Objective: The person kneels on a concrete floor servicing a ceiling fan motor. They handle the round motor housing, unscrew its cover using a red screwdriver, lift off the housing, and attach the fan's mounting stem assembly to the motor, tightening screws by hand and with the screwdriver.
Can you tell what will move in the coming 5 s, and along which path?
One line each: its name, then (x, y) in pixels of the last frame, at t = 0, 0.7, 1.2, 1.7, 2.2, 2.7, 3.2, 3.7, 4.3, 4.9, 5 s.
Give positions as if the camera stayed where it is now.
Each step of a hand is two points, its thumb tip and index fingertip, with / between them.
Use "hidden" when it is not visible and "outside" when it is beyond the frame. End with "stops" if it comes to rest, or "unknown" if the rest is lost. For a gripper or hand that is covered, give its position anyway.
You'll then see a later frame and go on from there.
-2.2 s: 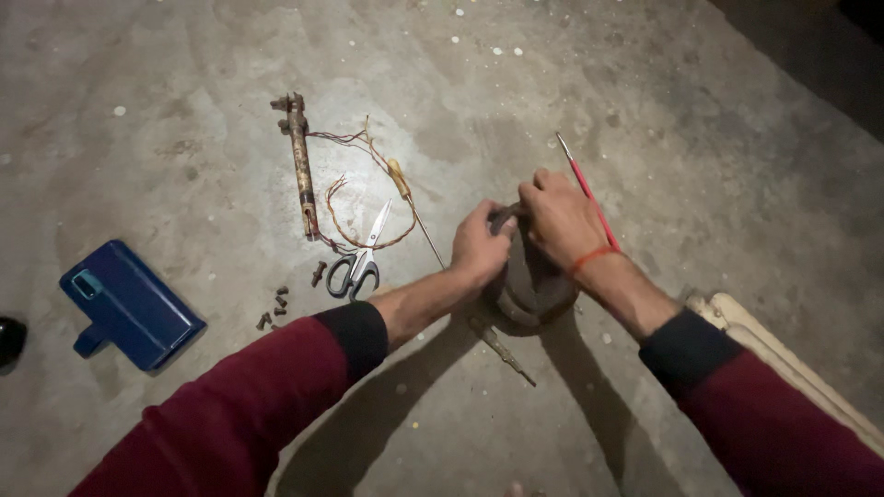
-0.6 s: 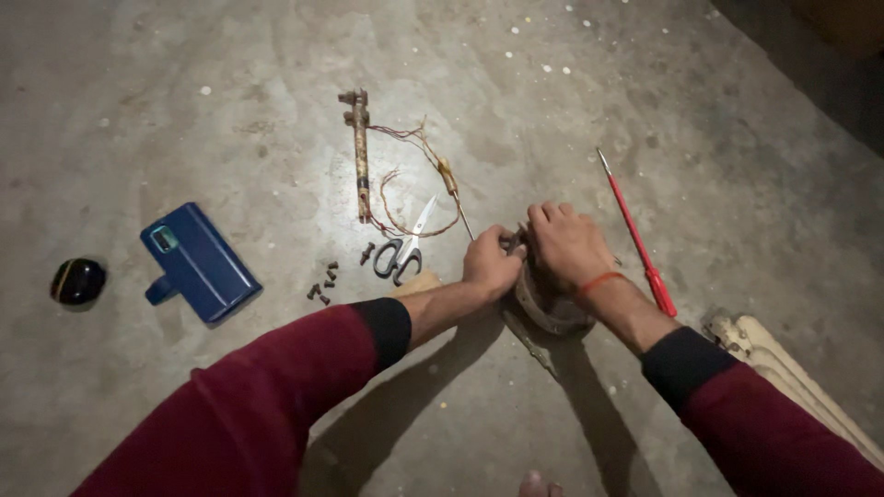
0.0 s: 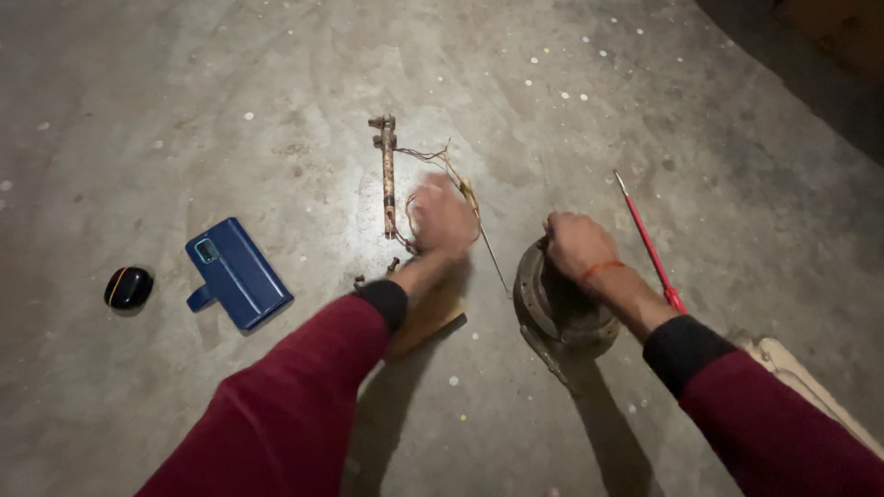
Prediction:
round brown fan motor housing: (564, 294) (574, 290) (577, 294) (581, 295) (581, 297) (580, 299) (576, 298) (580, 295) stops
rusty fan downrod with wires: (388, 175) (421, 166) (493, 255) (494, 255) (428, 207) (370, 192) (368, 200) stops
left hand: (453, 202)/(439, 182) (422, 202)/(409, 206) (482, 274)/(462, 270) (490, 274)/(473, 269) (432, 228)/(420, 233) (381, 209)/(363, 209) (492, 237)/(496, 216) (543, 248)/(543, 238) stops
right hand: (552, 231)/(555, 232) (575, 248)/(581, 248) (581, 251)/(587, 251) (589, 260)/(587, 252) (585, 264)/(586, 257) (559, 251)/(558, 242) (549, 243)/(554, 238) (552, 246)/(554, 233) (556, 247)/(552, 233) (561, 249)/(559, 234) (562, 246)/(559, 232)

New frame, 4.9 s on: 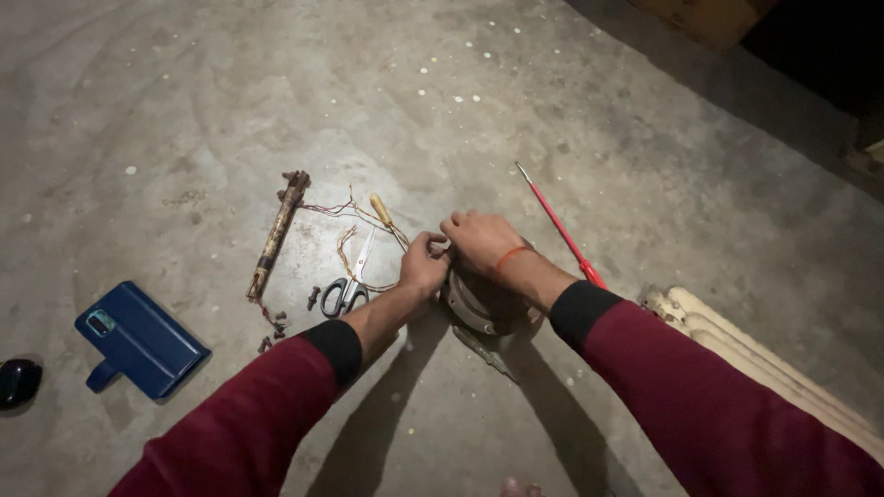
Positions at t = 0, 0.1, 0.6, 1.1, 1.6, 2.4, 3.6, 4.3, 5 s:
round brown fan motor housing: (490, 287) (492, 286) (491, 288) (493, 294) (520, 288) (580, 289) (534, 246) (538, 252) (550, 260)
left hand: (452, 251)/(444, 241) (453, 251)/(444, 241) (456, 251)/(449, 241) (465, 252)/(457, 262) (513, 254)/(499, 257) (595, 312)/(573, 267) (541, 274)/(532, 215) (545, 278)/(540, 218) (554, 238)/(562, 217)
right hand: (462, 247)/(457, 233) (462, 244)/(457, 232) (456, 248)/(456, 235) (463, 238)/(469, 229) (524, 224)/(517, 225) (602, 261)/(582, 256) (540, 261)/(547, 247) (546, 274)/(554, 261) (572, 261)/(580, 250)

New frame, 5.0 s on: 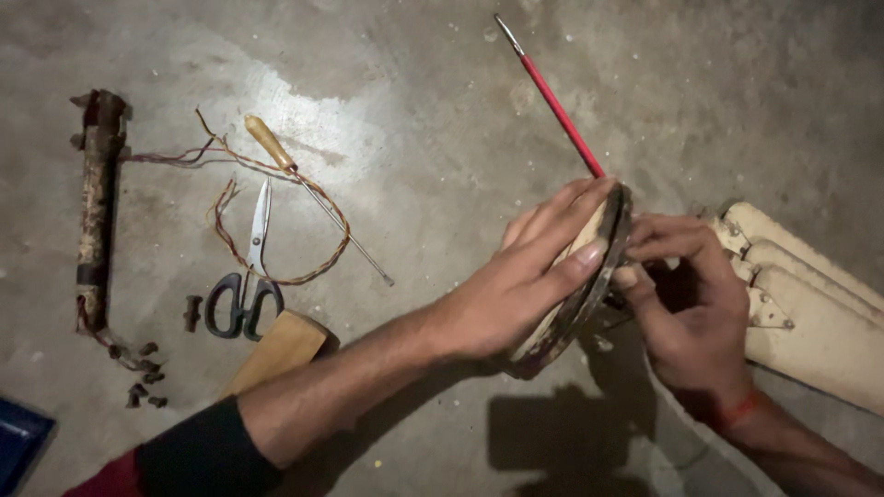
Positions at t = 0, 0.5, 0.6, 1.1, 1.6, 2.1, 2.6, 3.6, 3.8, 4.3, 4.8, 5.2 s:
round brown fan motor housing: (577, 280) (601, 267) (610, 270) (632, 287) (624, 276) (620, 286) (603, 268) (499, 257) (481, 260) stops
left hand: (592, 254)/(602, 181) (635, 300)/(629, 188) (640, 326)/(635, 197) (644, 327)/(631, 240) (596, 294)/(611, 233) (590, 303)/(613, 244) (574, 287)/(596, 222) (453, 190)/(456, 175) (430, 178)/(437, 169) (407, 178)/(427, 190) (392, 190)/(413, 201) (388, 201)/(404, 203)
right hand: (620, 272)/(638, 252) (637, 286)/(653, 268) (638, 299)/(654, 276) (672, 285)/(662, 240) (650, 277)/(633, 228) (640, 287)/(630, 250) (626, 268)/(620, 228) (483, 171)/(500, 154) (447, 160)/(464, 149) (440, 178)/(440, 152) (412, 181)/(423, 167) (407, 208)/(399, 188)

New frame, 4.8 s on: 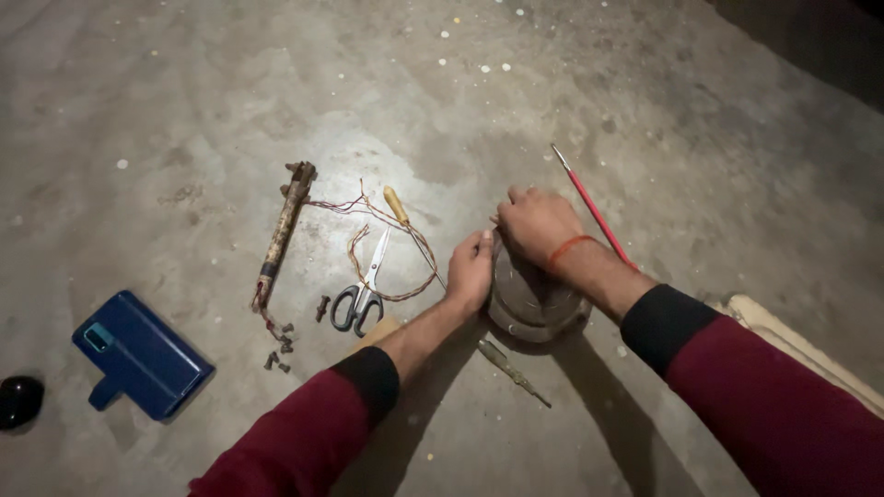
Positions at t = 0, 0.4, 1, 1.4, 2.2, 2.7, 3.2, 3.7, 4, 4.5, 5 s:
long red screwdriver: (598, 217) (598, 217) (602, 225) (640, 225) (642, 195) (638, 199) (611, 184) (570, 178) (563, 173) (566, 174) (566, 161)
left hand: (487, 232)/(496, 243) (481, 240)/(488, 246) (492, 244)/(497, 225) (502, 237)/(502, 225) (511, 234)/(517, 222) (511, 236)/(517, 225) (518, 240)/(518, 228) (514, 235)/(511, 225) (515, 230)/(523, 229) (516, 228)/(524, 226) (513, 228)/(520, 220)
right hand: (503, 226)/(509, 220) (498, 241)/(493, 230) (609, 248)/(631, 236) (663, 243)/(674, 245) (746, 177)/(727, 161) (726, 184)/(720, 168) (703, 153)/(698, 131) (637, 130)/(621, 120) (607, 131)/(615, 114) (613, 151)/(620, 123) (594, 132)/(625, 114)

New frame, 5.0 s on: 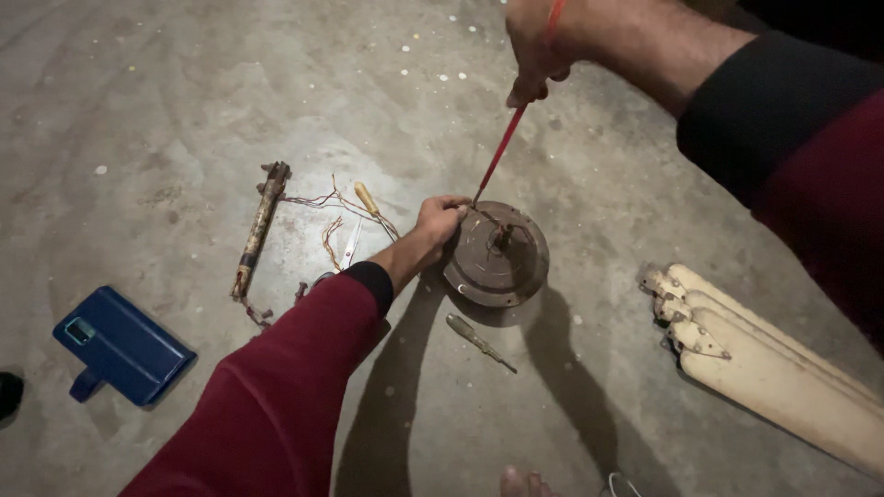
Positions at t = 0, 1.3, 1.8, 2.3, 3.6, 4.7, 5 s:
long red screwdriver: (506, 138) (492, 143) (458, 148) (492, 142) (456, 152) (576, 226) (572, 214)
left hand: (469, 204)/(475, 199) (469, 204)/(461, 189) (463, 206)/(445, 194) (465, 206)/(447, 194) (462, 207)/(445, 196) (459, 216)/(454, 226) (454, 220)/(451, 227)
right hand: (520, 106)/(542, 91) (503, 118)/(503, 93) (483, 46)/(498, 77) (506, 29)/(530, 78) (501, 61)/(511, 90) (583, 261)/(596, 249) (541, 234)/(541, 230)

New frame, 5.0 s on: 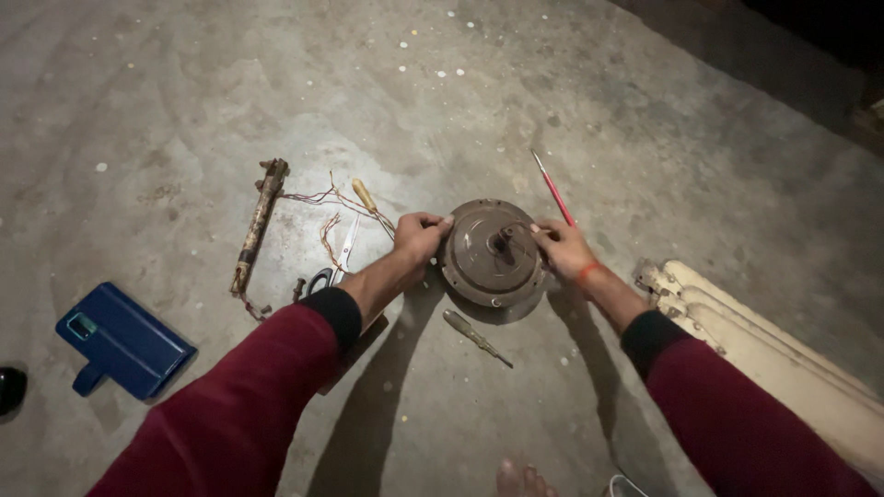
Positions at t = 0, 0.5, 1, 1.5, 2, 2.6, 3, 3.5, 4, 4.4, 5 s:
round brown fan motor housing: (493, 253) (494, 253) (492, 256) (491, 255) (495, 255) (498, 251) (497, 250) (494, 249) (488, 225) (489, 224) (483, 234)
left hand: (451, 217)/(448, 224) (444, 233)/(441, 230) (441, 254)/(433, 248) (456, 269)/(439, 253) (441, 212)/(428, 211) (462, 199)/(465, 214) (463, 203)/(464, 216) (450, 207)/(451, 220) (438, 190)/(446, 206) (436, 203)/(436, 204) (256, 257)/(236, 238)
right hand: (537, 231)/(537, 226) (534, 229)/(540, 225) (540, 235)/(538, 233) (538, 232)/(541, 232) (541, 251)/(530, 256) (537, 224)/(515, 234) (532, 217)/(516, 228) (539, 237)/(514, 243) (530, 216)/(520, 212) (574, 237)/(568, 234) (517, 267)/(527, 276)

